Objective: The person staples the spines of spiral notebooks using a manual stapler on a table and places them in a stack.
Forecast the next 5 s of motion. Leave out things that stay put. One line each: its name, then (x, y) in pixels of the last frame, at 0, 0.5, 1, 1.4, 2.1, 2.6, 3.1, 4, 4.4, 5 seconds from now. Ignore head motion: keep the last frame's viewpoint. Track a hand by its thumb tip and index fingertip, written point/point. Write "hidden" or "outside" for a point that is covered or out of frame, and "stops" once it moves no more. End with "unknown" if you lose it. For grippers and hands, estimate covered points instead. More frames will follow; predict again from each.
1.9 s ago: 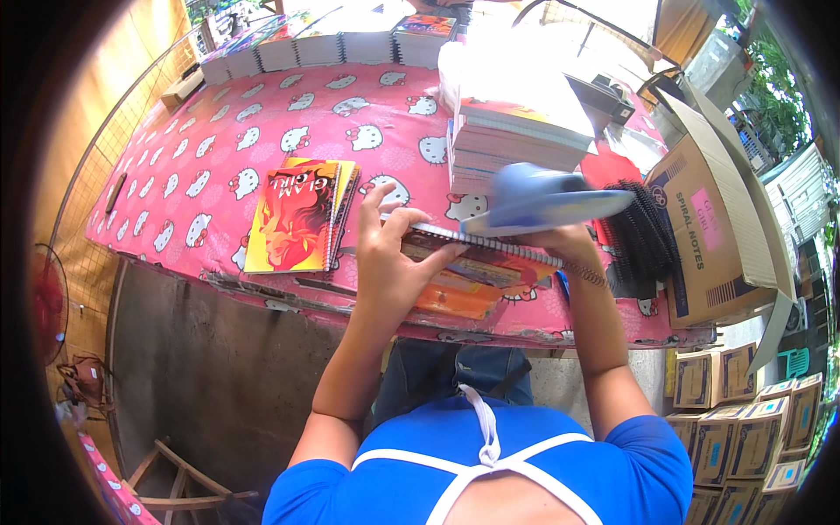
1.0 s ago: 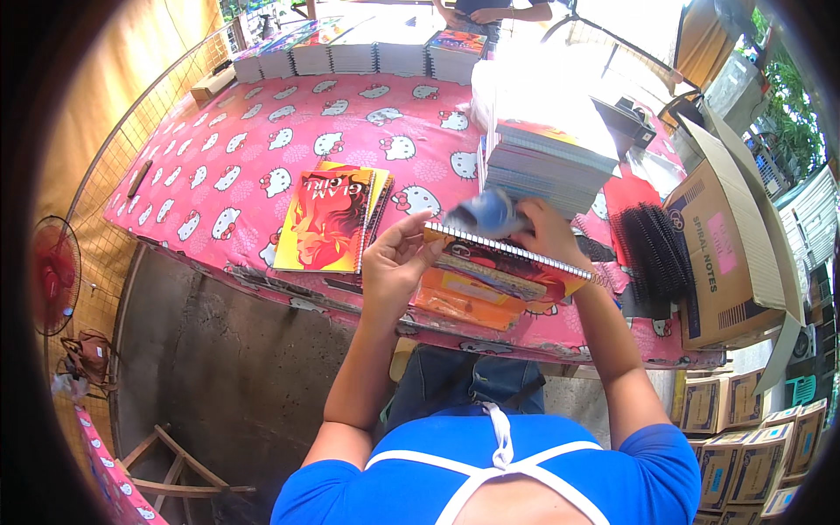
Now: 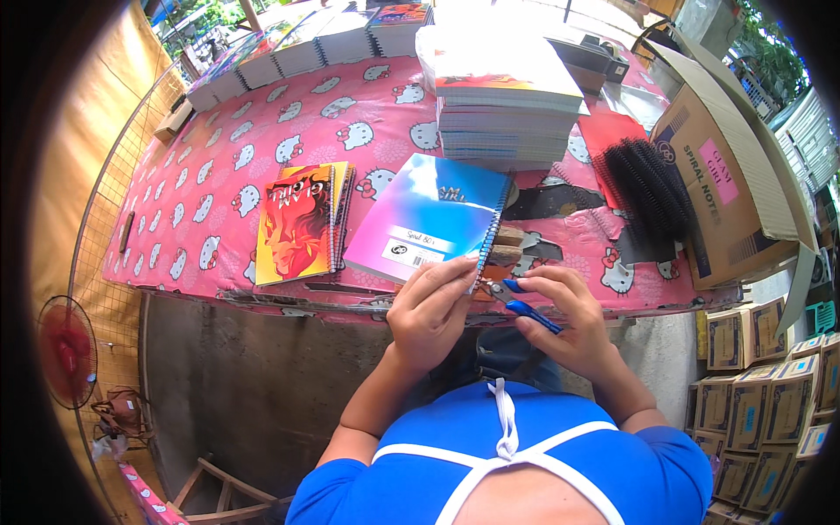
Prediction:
blue-handled cutting pliers: (517, 301) (507, 307) (572, 248) (572, 259) stops
Glam Girl notebook: (430, 220) (431, 223) (298, 220) (301, 212) stops
Glam Girl notebook: (505, 68) (505, 68) (505, 68) (505, 68) (501, 66) (506, 65) (503, 199) (490, 235) (444, 235) (444, 238)
left hand: (466, 283)/(472, 270) (462, 285)/(471, 273) (244, 261)/(246, 272) (251, 243)/(243, 237) (400, 178)/(391, 149) (407, 161)/(412, 150) (432, 195)/(421, 156) (487, 230)/(451, 167) (532, 238)/(528, 215) (532, 243)/(529, 221)
right hand: (520, 322)/(525, 284) (519, 316)/(506, 302) (566, 261)/(575, 238) (545, 162)/(551, 141) (506, 91)/(498, 83) (517, 94)/(506, 86) (551, 234)/(560, 206) (567, 181)/(574, 163) (575, 238)/(575, 215) (568, 242)/(558, 220)

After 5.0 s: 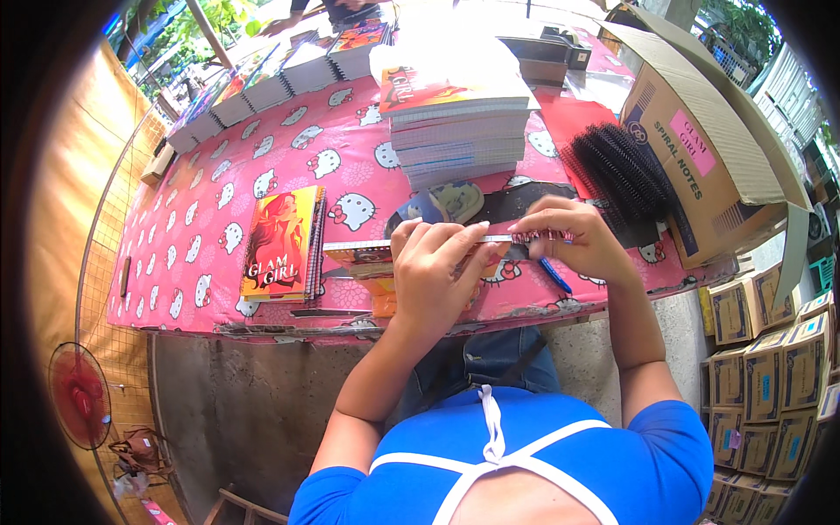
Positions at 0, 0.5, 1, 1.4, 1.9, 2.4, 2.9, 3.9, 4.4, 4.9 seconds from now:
blue rubber slipper: (440, 207) (440, 207) (440, 207) (430, 212) (511, 194) (497, 175) (479, 170) (448, 205) (435, 220) (435, 220)
blue-handled cutting pliers: (551, 269) (551, 269) (551, 269) (551, 269) (551, 269) (551, 269) (551, 269) (551, 269) (546, 257) (460, 308)
Glam Girl notebook: (400, 256) (402, 257) (400, 255) (394, 260) (405, 259) (423, 259) (412, 259) (368, 252) (356, 254) (358, 255)
black spiral coil: (549, 238) (533, 235) (542, 236) (535, 247) (542, 244) (492, 236) (430, 243) (368, 238) (414, 237) (416, 250)
left hand: (489, 249)/(482, 228) (476, 251)/(470, 233) (475, 252)/(469, 235) (480, 260)/(465, 229) (477, 256)/(457, 231) (421, 253)/(399, 239) (399, 255)/(361, 230) (338, 242)/(315, 227) (419, 301)/(416, 288) (417, 292)/(409, 285)
right hand: (527, 242)/(514, 222) (509, 244)/(513, 224) (503, 242)/(505, 226) (468, 217)/(453, 197) (525, 204)/(523, 185) (484, 216)/(484, 184) (457, 217)/(436, 187) (518, 231)/(522, 194) (548, 271)/(553, 244) (477, 330)/(473, 287)

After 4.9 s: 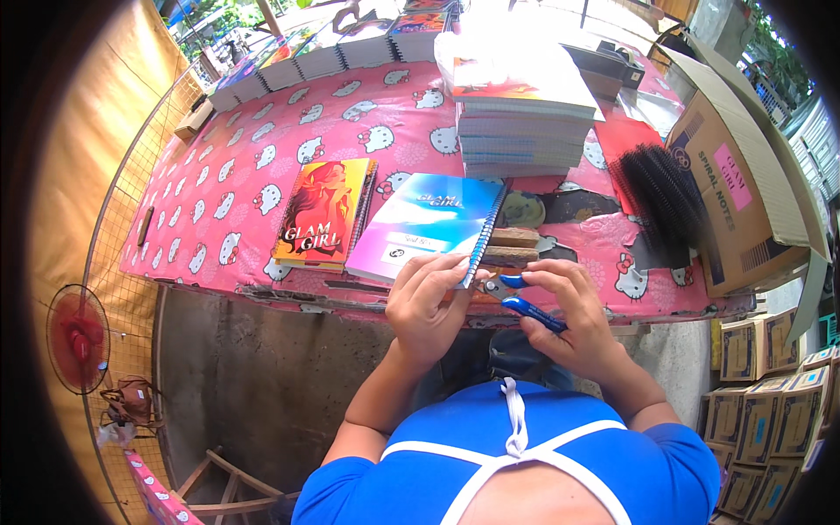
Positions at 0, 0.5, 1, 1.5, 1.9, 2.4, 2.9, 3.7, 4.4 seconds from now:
blue-handled cutting pliers: (520, 298) (595, 228) (598, 248) stops
Glam Girl notebook: (428, 230) (348, 191) (325, 209) stops
left hand: (471, 278)/(467, 268) (274, 206)/(257, 206) (353, 182)/(322, 152) (365, 184)/(351, 158) (431, 173)/(425, 150) (430, 178)/(424, 157) (424, 179)/(420, 159) stops
right hand: (525, 323)/(528, 280) (587, 246)/(591, 224) (564, 165)/(573, 138) (514, 112)/(512, 96) (516, 107)/(513, 100) (506, 117)/(502, 94) (477, 108)/(470, 98) (484, 103)/(468, 97) (478, 112)/(480, 107)

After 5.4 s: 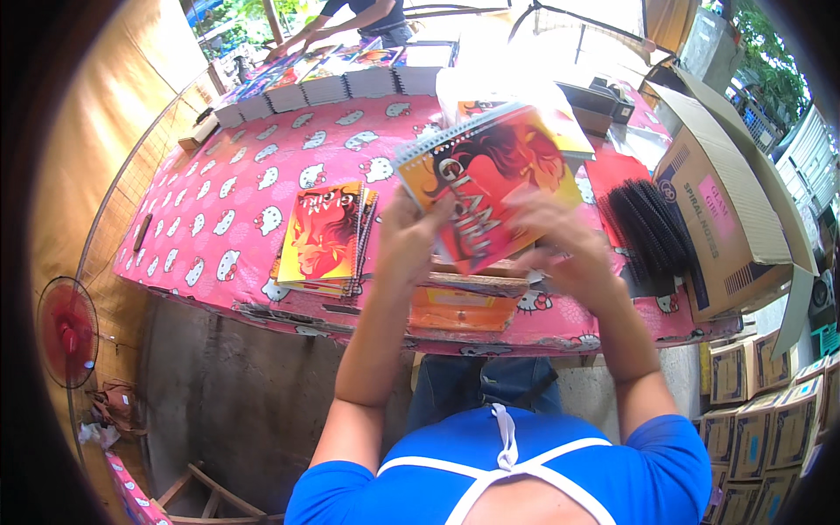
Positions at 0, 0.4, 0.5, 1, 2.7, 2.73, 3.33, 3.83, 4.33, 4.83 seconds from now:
blue rubber slipper: (490, 242) (490, 242) (490, 242) (490, 242) (490, 242) (490, 242) (624, 254) (575, 232) (511, 224) (465, 215)
Glam Girl notebook: (488, 186) (530, 240) (525, 243) (480, 266) (470, 266) (467, 266) (465, 271) (477, 274) (487, 274) (478, 268)
black spiral coil: hidden hidden hidden hidden (567, 278) (561, 279) (554, 284) (533, 270) (527, 262) (501, 249)
left hand: (450, 194)/(444, 170) (450, 243)/(442, 210) (441, 248)/(431, 216) (421, 264)/(388, 229) (523, 282)/(520, 267) (522, 283)/(520, 268) (529, 286)/(511, 274) (491, 272)/(470, 247) (468, 266)/(441, 245) (443, 253)/(402, 221)
right hand: (526, 243)/(538, 211) (558, 278)/(560, 266) (556, 278)/(558, 267) (519, 326)/(552, 271) (554, 282)/(556, 268) (553, 283)/(554, 271) (576, 260)/(568, 238) (545, 260)/(544, 232) (506, 246)/(506, 218) (484, 234)/(472, 203)

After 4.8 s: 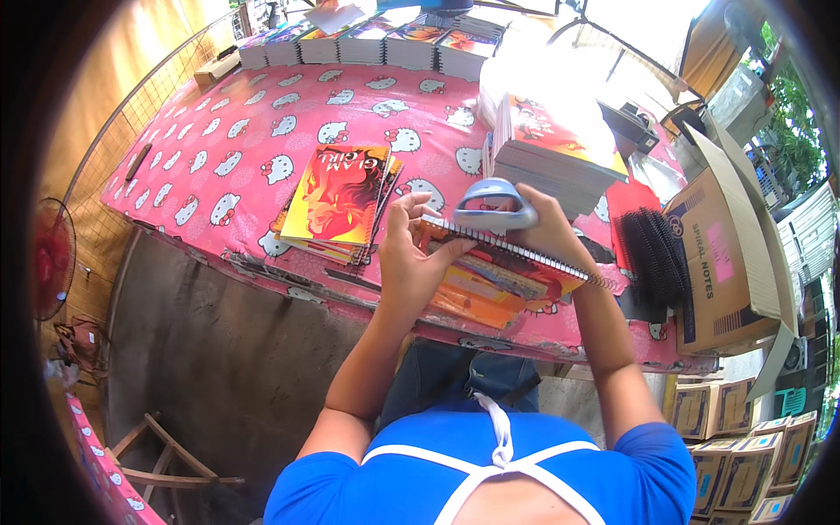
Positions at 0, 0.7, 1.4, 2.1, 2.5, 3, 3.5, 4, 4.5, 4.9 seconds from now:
blue rubber slipper: (495, 209) (505, 227) stops
blue-handled cutting pliers: (589, 298) (586, 295) (535, 344) (577, 302) stops
Glam Girl notebook: (501, 264) (457, 221) (470, 246) (347, 203) stops
Glam Girl notebook: (562, 135) (562, 135) (562, 135) (562, 135) (523, 184) (530, 249) (491, 259) (474, 254) (472, 256) (465, 258)
black spiral coil: (518, 249) (473, 199) (528, 271) hidden hidden hidden hidden hidden hidden hidden
black spiral coil: hidden hidden hidden hidden hidden hidden hidden (602, 272) (588, 288) (572, 287)
left hand: (468, 242)/(433, 201) (421, 245)/(368, 237) (502, 309)/(504, 299) (323, 189)/(289, 182) (456, 187)/(462, 180) (487, 229)/(487, 177) (453, 243)/(379, 187) (547, 286)/(554, 258) (551, 278)/(553, 267) (549, 289)/(548, 273)
right hand: (505, 231)/(499, 198) (576, 310)/(597, 286) (558, 344)/(522, 336) (562, 177)/(566, 150) (533, 225)/(524, 209) (553, 293)/(558, 278) (605, 241)/(604, 239) (593, 276)/(592, 257) (586, 295)/(585, 279) (570, 290)/(572, 282)

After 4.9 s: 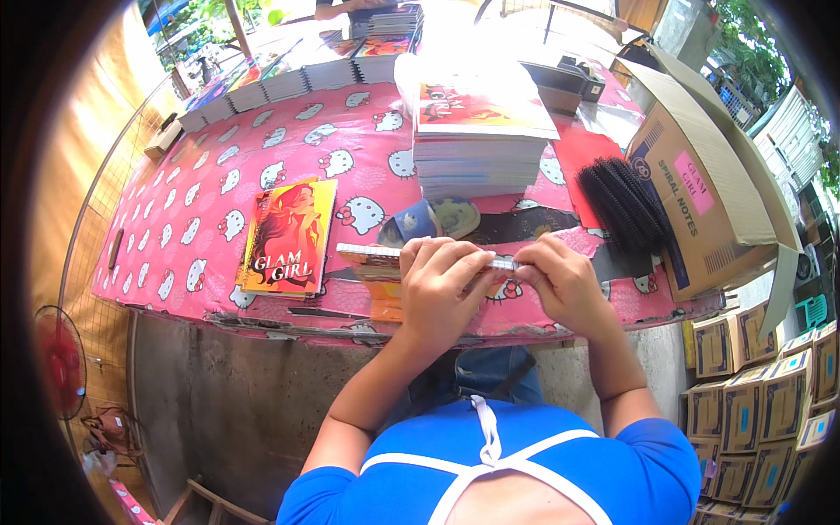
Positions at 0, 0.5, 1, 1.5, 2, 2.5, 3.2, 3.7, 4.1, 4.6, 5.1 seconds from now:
blue rubber slipper: (430, 222) (489, 201) (514, 211) (511, 186) (474, 176) (436, 219) stops
blue-handled cutting pliers: (544, 276) (544, 276) (544, 276) (544, 276) (544, 276) (531, 289) (507, 314) (493, 307) (556, 274) stops
Glam Girl notebook: (407, 262) (417, 264) (448, 263) (448, 264) (440, 261) (435, 258) (395, 242) (399, 231) (242, 234) (274, 240) (275, 236)
Glam Girl notebook: (482, 108) (482, 108) (482, 108) (482, 108) (482, 108) (482, 108) (482, 108) (482, 108) (482, 108) (486, 109) (466, 214)
black spiral coil: (518, 266) (523, 266) (543, 255) (483, 250) (453, 242) (434, 245) (452, 249) (419, 224) (257, 228) (313, 231) (309, 203)
left hand: (495, 275)/(488, 258) (495, 276)/(472, 263) (472, 263)/(444, 230) (438, 257)/(405, 238) (400, 247)/(362, 219) (376, 241)/(363, 222) (439, 298)/(438, 287) (381, 256)/(373, 245) (200, 136)/(183, 124) (322, 233)/(282, 199) (384, 231)/(376, 186)
right hand: (519, 270)/(520, 260) (500, 223)/(497, 199) (517, 230)/(515, 211) (491, 233)/(485, 209) (461, 224)/(444, 186) (471, 243)/(467, 203) (508, 327)/(506, 289) (499, 309)/(487, 297) (537, 236)/(547, 203) (498, 144)/(485, 120) (522, 260)/(529, 226)

